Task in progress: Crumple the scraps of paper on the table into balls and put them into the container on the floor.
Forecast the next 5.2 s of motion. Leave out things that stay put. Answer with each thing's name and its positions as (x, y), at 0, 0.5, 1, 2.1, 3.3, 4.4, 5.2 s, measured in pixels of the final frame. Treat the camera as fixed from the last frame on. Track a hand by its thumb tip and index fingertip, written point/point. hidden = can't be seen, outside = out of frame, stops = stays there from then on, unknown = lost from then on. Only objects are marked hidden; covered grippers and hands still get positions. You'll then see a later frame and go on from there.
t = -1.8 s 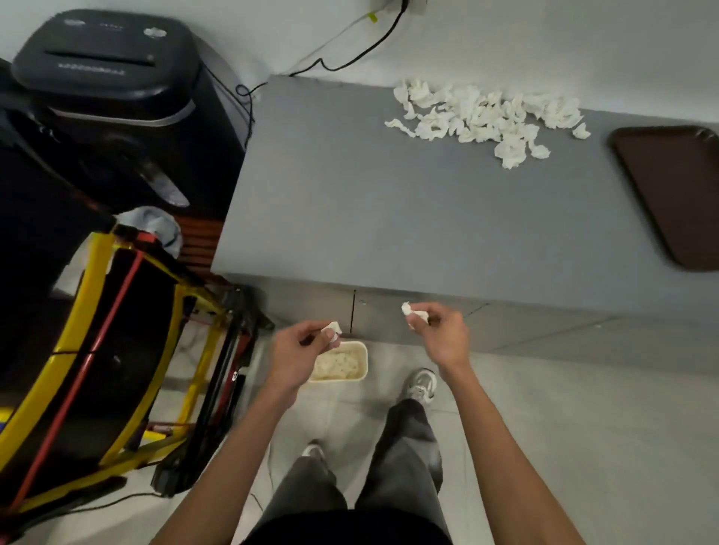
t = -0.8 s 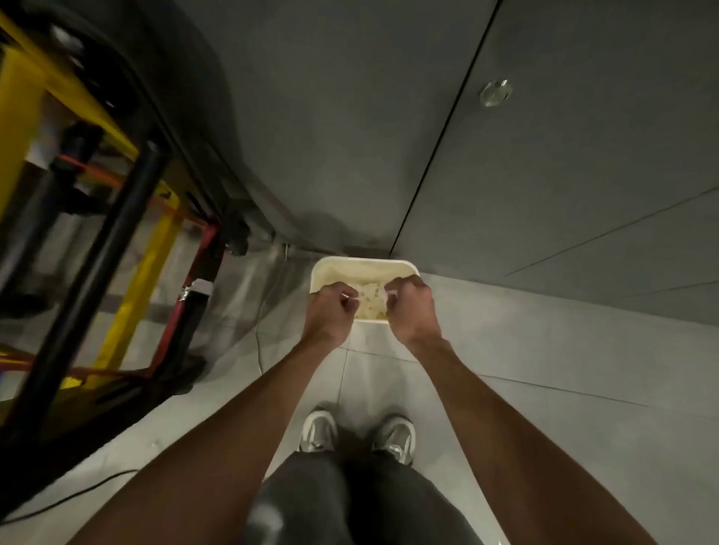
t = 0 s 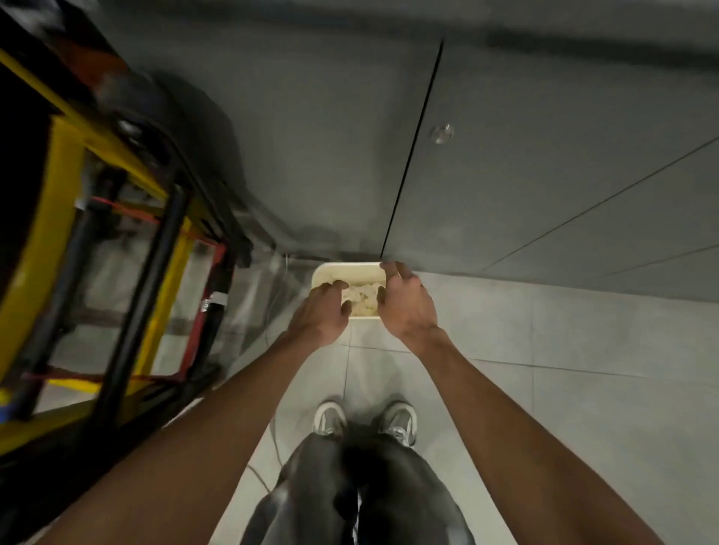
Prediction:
white paper scrap: outside outside outside outside outside outside (344, 288)
white paper scrap: hidden hidden hidden outside outside outside (414, 295)
left hand: (348, 301)/(345, 286) (303, 257)/(305, 196) unknown
right hand: (388, 291)/(387, 266) (553, 234)/(571, 97) unknown

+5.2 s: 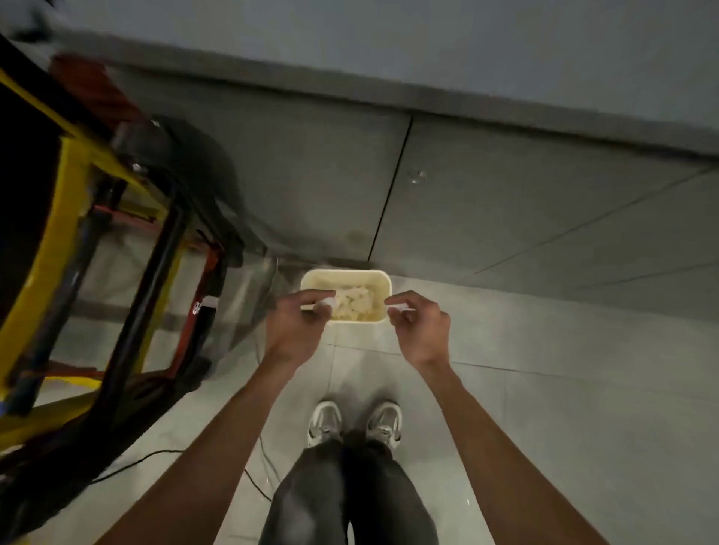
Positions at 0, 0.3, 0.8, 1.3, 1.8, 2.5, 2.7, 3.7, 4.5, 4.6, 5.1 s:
white paper scrap: (327, 303) (347, 300) hidden hidden hidden hidden hidden hidden hidden hidden hidden
white paper scrap: (392, 309) (370, 295) hidden hidden hidden hidden hidden hidden hidden hidden hidden
left hand: (329, 305)/(336, 296) (353, 305)/(345, 302) (354, 311)/(352, 299) (340, 285)/(342, 258) unknown
right hand: (392, 311)/(385, 307) (376, 298)/(367, 297) (373, 297)/(370, 284) (397, 275)/(402, 248) unknown

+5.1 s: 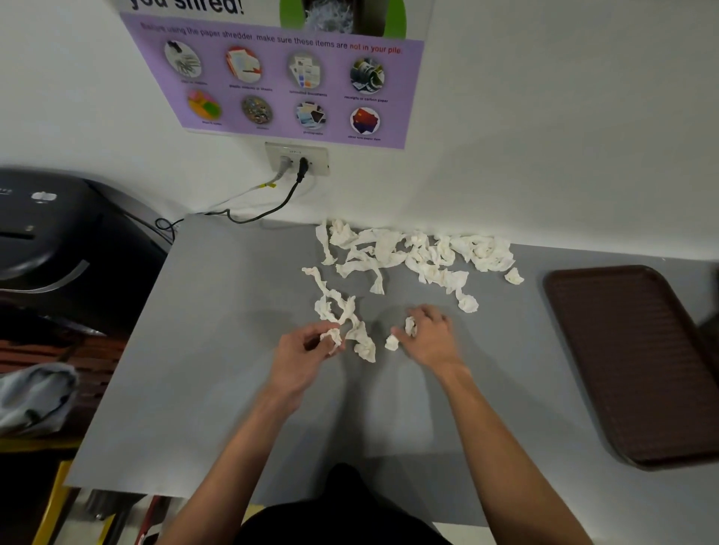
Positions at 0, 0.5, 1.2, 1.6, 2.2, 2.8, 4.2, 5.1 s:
white paper scrap: (333, 336) (315, 395) outside outside (249, 513) hidden hidden hidden
white paper scrap: (408, 328) (391, 401) outside outside (262, 510) hidden hidden hidden
long white paper scrap: (336, 307) (336, 307) (336, 307) (336, 307) (336, 307) (336, 307) (336, 307) (376, 339)
left hand: (333, 338)/(339, 331) (316, 398)/(320, 388) outside outside (248, 518)/(250, 507) outside/(193, 543) (304, 373)/(314, 354) (368, 364)/(366, 321)
right hand: (395, 330)/(409, 317) (389, 400)/(389, 391) outside outside (268, 505)/(273, 496) outside/(243, 534) (361, 373)/(355, 351) (385, 351)/(383, 342)

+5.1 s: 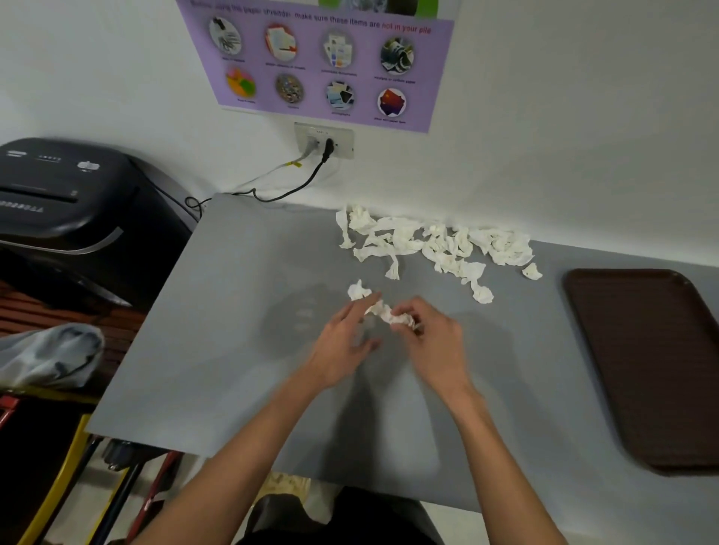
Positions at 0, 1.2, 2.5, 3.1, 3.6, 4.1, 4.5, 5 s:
long white paper scrap: (389, 315) (368, 320) hidden outside (233, 516) hidden hidden hidden
white paper scrap: (358, 291) (358, 291) (322, 413) outside (266, 520) hidden hidden hidden
left hand: (380, 339)/(380, 296) (353, 303)/(350, 307) (238, 433)/(249, 430) outside (230, 526)/(223, 519) (268, 484)/(269, 480) (234, 512)/(238, 488) outside
right hand: (397, 324)/(396, 315) (391, 319)/(399, 309) (333, 423)/(323, 416) outside (275, 524)/(269, 524) (279, 486)/(283, 477) (258, 509)/(262, 494) outside

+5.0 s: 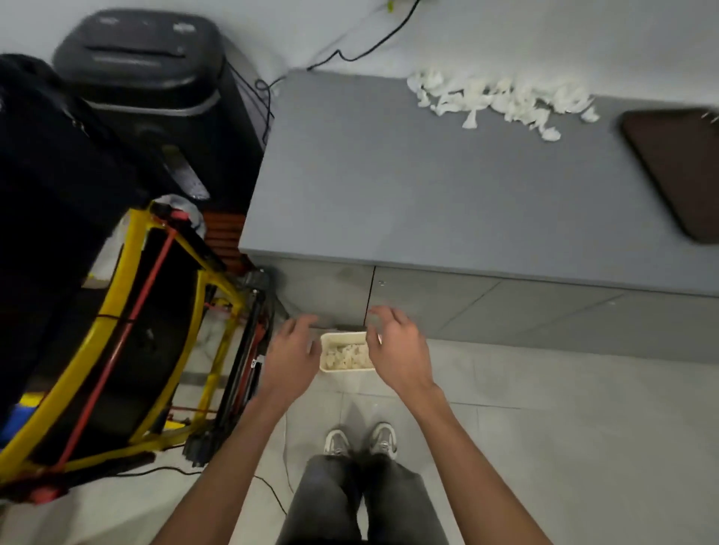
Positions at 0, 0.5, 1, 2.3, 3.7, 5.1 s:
white paper scrap: (470, 121) (470, 121) (470, 121) (451, 173) (461, 180) (330, 358)
white paper scrap: (550, 134) (550, 134) (550, 134) (550, 134) (517, 184) (369, 356)
left hand: (315, 345)/(315, 322) (369, 254)/(370, 242) (456, 140)/(462, 131) (472, 156)/(491, 122) (481, 151)/(490, 144) (338, 354)/(335, 362)
right hand: (372, 326)/(372, 313) (464, 250)/(462, 238) (506, 152)/(502, 131) (490, 166)/(478, 166) (526, 181)/(521, 178) (368, 356)/(367, 358)

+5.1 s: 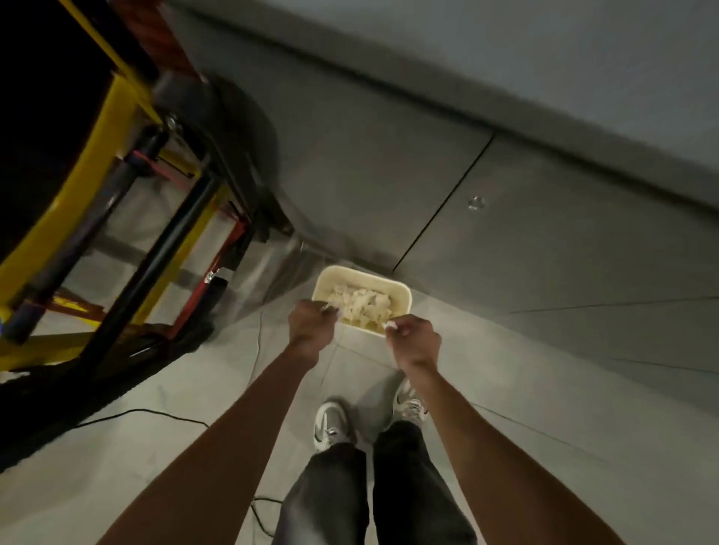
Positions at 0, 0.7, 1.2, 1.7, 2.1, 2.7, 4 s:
left hand: (342, 308)/(333, 318) (348, 303)/(339, 277) (371, 281)/(381, 203) unknown
right hand: (388, 325)/(386, 327) (389, 306)/(389, 285) (701, 320)/(687, 222) unknown

